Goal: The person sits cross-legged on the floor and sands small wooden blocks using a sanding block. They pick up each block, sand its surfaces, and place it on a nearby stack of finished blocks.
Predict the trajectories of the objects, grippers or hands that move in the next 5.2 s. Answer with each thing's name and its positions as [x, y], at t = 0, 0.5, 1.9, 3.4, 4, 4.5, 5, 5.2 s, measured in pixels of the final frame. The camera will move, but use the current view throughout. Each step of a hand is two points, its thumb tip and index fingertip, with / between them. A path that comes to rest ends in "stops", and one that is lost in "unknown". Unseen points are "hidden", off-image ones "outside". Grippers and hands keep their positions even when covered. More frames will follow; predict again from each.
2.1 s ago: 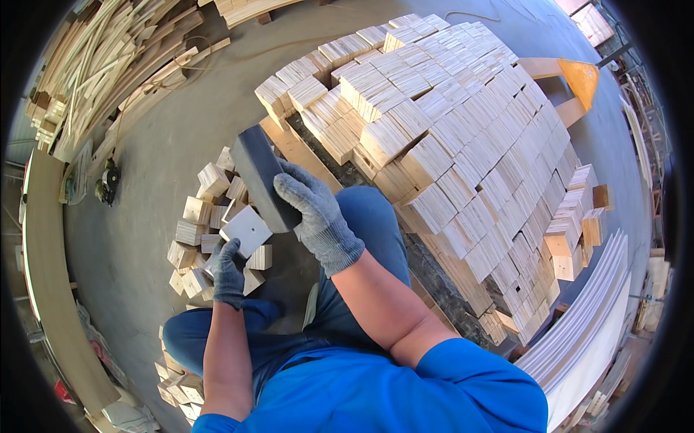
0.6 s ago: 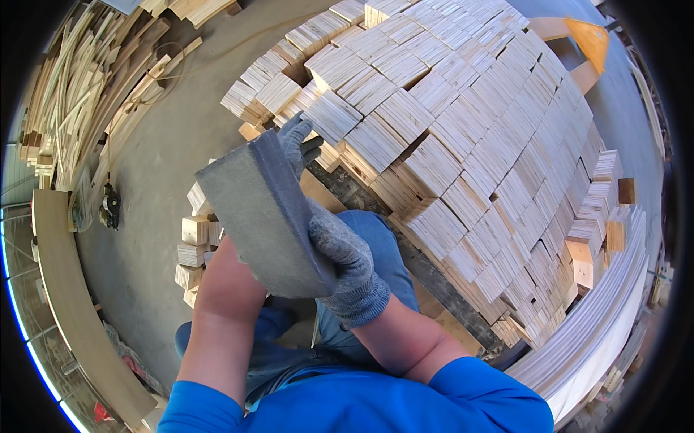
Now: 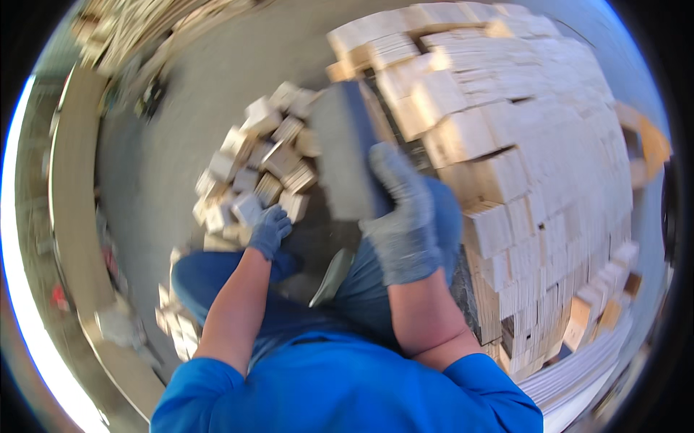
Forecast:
dark gray sanding block: [349, 149] [333, 152] [306, 163] [261, 215] [266, 217] [257, 192] [267, 207] [279, 196]
small plywood block: [293, 206] [293, 206] [279, 202] [248, 221] [248, 222] [251, 223] [245, 220] [245, 220]
left hand: [280, 200]/[282, 204] [296, 222]/[274, 211] [280, 221]/[263, 196] [234, 219]/[247, 207] [231, 220]/[253, 207] [225, 224]/[246, 204] stops
right hand: [367, 169]/[368, 144] [364, 147]/[341, 147] [308, 159]/[311, 151] [256, 223]/[267, 198] [261, 226]/[274, 197] [258, 199]/[272, 176] [263, 216]/[278, 188] [273, 207]/[291, 182]

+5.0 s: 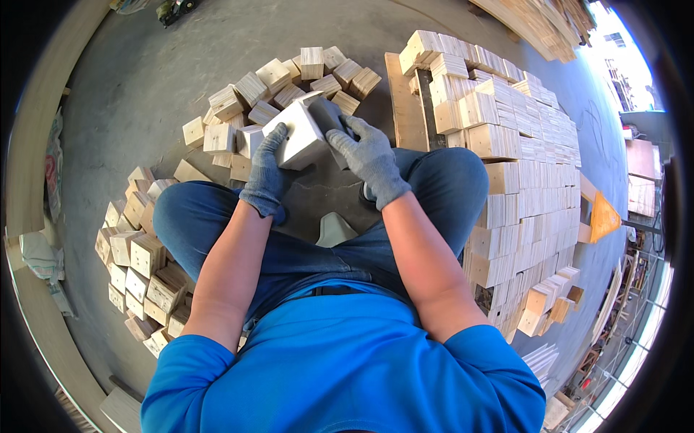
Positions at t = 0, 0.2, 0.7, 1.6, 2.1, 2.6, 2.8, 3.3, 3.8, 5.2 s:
dark gray sanding block: [331, 130] [347, 125] [333, 113] [334, 116] [336, 123] [349, 127] [333, 131] [331, 132] [352, 116] [342, 137]
left hand: [282, 126]/[292, 123] [281, 128]/[291, 123] [292, 131]/[300, 127] [293, 132]/[300, 127] [293, 132]/[301, 128] [283, 128]/[294, 123] [285, 130]/[294, 126] [280, 127]/[292, 124] [283, 129]/[300, 126] [304, 141]/[294, 115]
right hand: [331, 134]/[345, 119] [344, 130]/[357, 119] [332, 120]/[343, 115] [332, 124]/[351, 112] [337, 131]/[357, 117] [348, 131]/[365, 119] [336, 135]/[352, 120] [334, 136]/[348, 119] [351, 118]/[364, 107] [350, 128]/[342, 126]

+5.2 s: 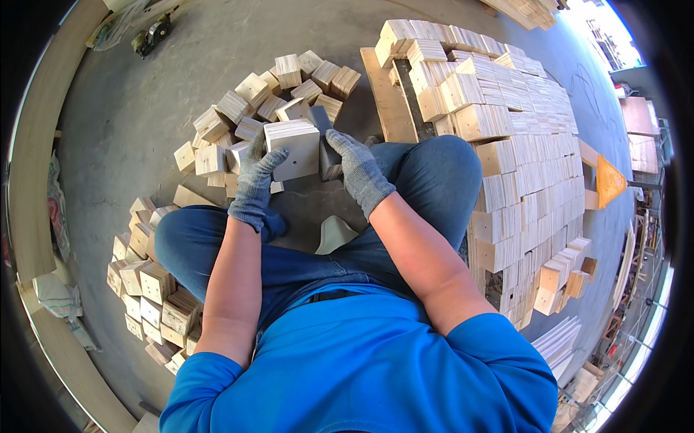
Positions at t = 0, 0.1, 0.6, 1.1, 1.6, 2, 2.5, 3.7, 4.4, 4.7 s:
dark gray sanding block: [325, 142] [327, 144] [326, 141] [312, 138] [304, 146] [309, 151] [310, 126] [312, 141] [294, 156] [300, 123]
small plywood block: [292, 148] [294, 151] [293, 138] [266, 134] [252, 139] [259, 142] [288, 155] [285, 157] [261, 157] [280, 163]
left hand: [286, 153]/[275, 127] [288, 155]/[275, 130] [283, 154]/[268, 126] [244, 140]/[253, 128] [222, 140]/[242, 130] [228, 138]/[250, 128] [263, 141]/[278, 137] [264, 144]/[280, 143] [249, 145]/[270, 141] [259, 150]/[282, 147]
right hand: [331, 132]/[324, 131] [331, 133]/[324, 132] [332, 130]/[321, 133] [319, 135]/[316, 131] [304, 151]/[310, 135] [307, 163]/[320, 136] [311, 139]/[325, 119] [309, 149]/[320, 131] [300, 169]/[306, 152] [304, 138]/[316, 120]

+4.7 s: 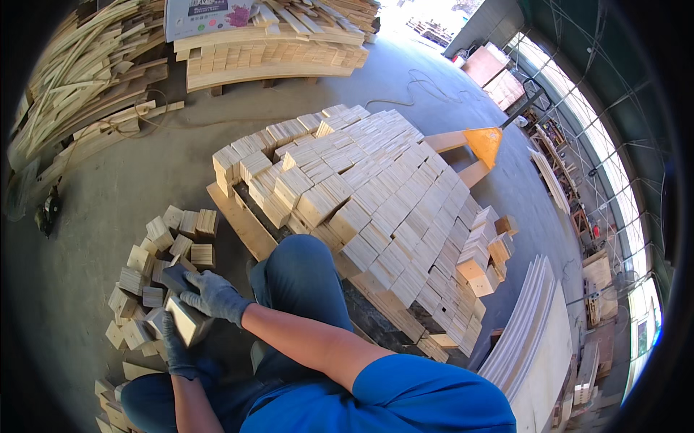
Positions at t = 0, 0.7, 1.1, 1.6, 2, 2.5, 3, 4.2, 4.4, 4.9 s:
dark gray sanding block: [180, 284] [187, 277] [197, 290] [208, 280] [197, 295] [196, 295] [193, 290] [202, 293] [196, 289] [203, 297]
small plywood block: [186, 318] [190, 316] [183, 318] [182, 316] [185, 315] [185, 315] [187, 315] [175, 316] [179, 316] [172, 313]
left hand: [165, 314]/[182, 304] [176, 310]/[184, 304] [181, 311]/[167, 296] [199, 318]/[158, 293] [210, 322]/[165, 292] [211, 324]/[165, 292] [211, 326]/[164, 293] [186, 318]/[152, 299] [191, 318]/[157, 298] [175, 310]/[152, 300]
right hand: [188, 296]/[191, 276] [191, 284]/[195, 269] [199, 292]/[199, 275] [206, 282]/[209, 267] [205, 308]/[204, 281] [205, 307]/[204, 283] [202, 304]/[201, 279] [201, 286]/[200, 283] [198, 288]/[196, 281] [203, 290]/[201, 288]

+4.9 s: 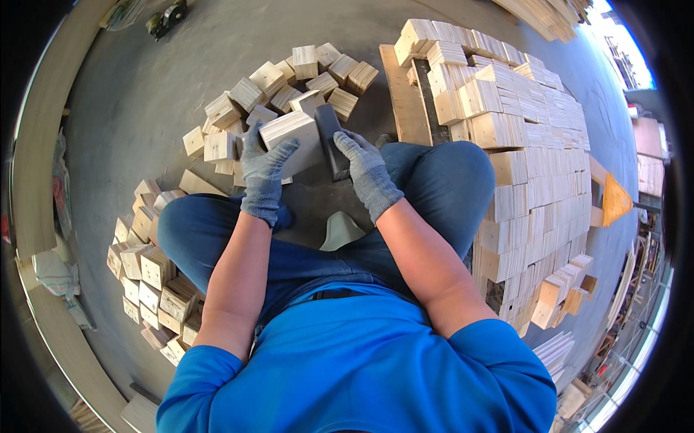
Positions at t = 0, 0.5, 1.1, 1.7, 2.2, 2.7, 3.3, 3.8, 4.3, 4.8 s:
dark gray sanding block: [332, 142] [347, 146] [335, 147] [417, 94] [499, 105] [506, 108] [493, 101] [452, 98] [421, 80] [403, 43]
small plywood block: [292, 142] [312, 142] [301, 141] [325, 110] [445, 59] [473, 65] [468, 68] stops
left hand: [294, 140]/[268, 119] [267, 129]/[276, 122] [306, 156]/[287, 130] [325, 118]/[313, 94] [442, 71]/[437, 38] [469, 81]/[470, 45] [461, 63]/[457, 43] [274, 148]/[277, 147] [291, 173]/[281, 167] [299, 150]/[278, 130]
right hand: [339, 135]/[334, 132] [351, 131]/[345, 134] [340, 132]/[332, 138] [430, 101]/[413, 82] [530, 134]/[477, 95] [535, 136]/[485, 100] [520, 121]/[475, 96] [473, 109]/[450, 95] [454, 78]/[421, 75] [421, 37]/[410, 37]

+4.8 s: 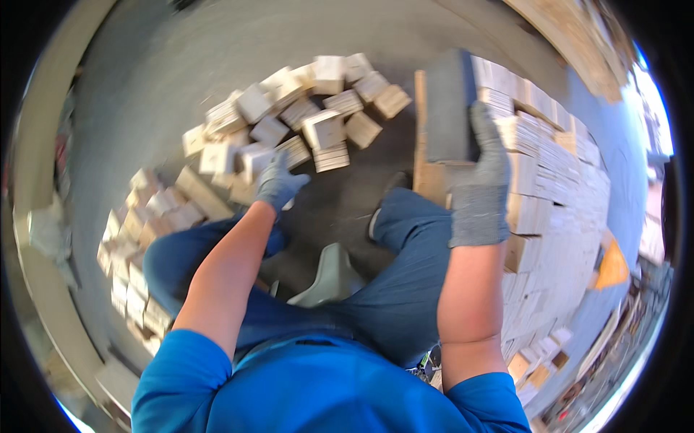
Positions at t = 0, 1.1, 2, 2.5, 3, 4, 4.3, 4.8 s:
dark gray sanding block: [450, 108] [422, 117] [420, 124] [431, 131] [353, 205] [336, 207] [308, 226] [302, 206]
small plywood block: [323, 129] hidden [315, 163] [304, 168] [304, 214] [298, 199] [283, 191] [284, 184]
left hand: [303, 178]/[283, 150] [327, 146]/[318, 123] [310, 168]/[304, 152] [296, 178]/[291, 154] [297, 234]/[287, 187] [271, 210]/[300, 185] [260, 192]/[289, 176] [259, 185]/[295, 174]
right hand: [476, 108]/[460, 99] [441, 129]/[423, 113] [437, 135]/[422, 117] [440, 130]/[427, 120] [356, 213]/[365, 186] [327, 222]/[350, 187] [301, 247]/[328, 211] [296, 227]/[322, 190]

